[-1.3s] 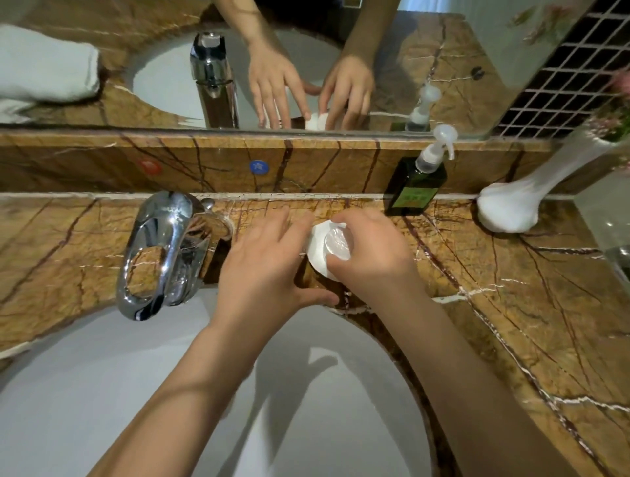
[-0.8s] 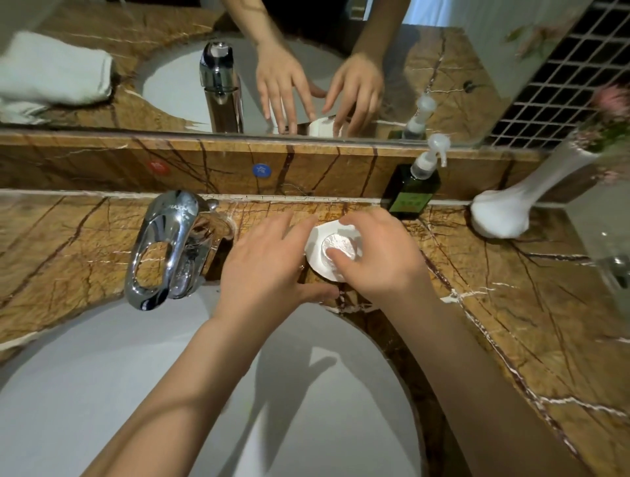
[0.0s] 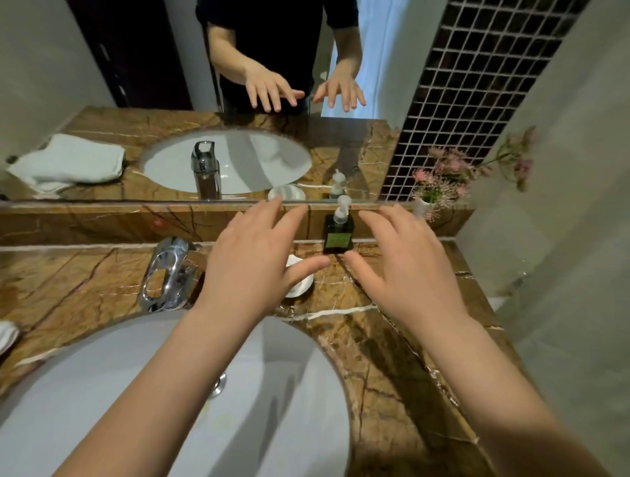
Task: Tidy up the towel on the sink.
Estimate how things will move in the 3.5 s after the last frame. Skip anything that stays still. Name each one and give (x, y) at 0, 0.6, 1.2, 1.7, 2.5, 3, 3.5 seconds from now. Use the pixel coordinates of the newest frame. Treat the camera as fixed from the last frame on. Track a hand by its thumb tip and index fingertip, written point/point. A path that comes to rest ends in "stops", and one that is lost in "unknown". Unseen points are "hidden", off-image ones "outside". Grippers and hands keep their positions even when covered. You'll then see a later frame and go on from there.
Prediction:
white towel: (6, 336) (6, 336) (6, 336) (6, 336) outside outside (2, 362)
left hand: (329, 255)/(299, 204) (267, 257)/(243, 207) outside outside outside outside outside
right hand: (346, 247)/(361, 211) (283, 253)/(303, 208) outside outside outside outside outside

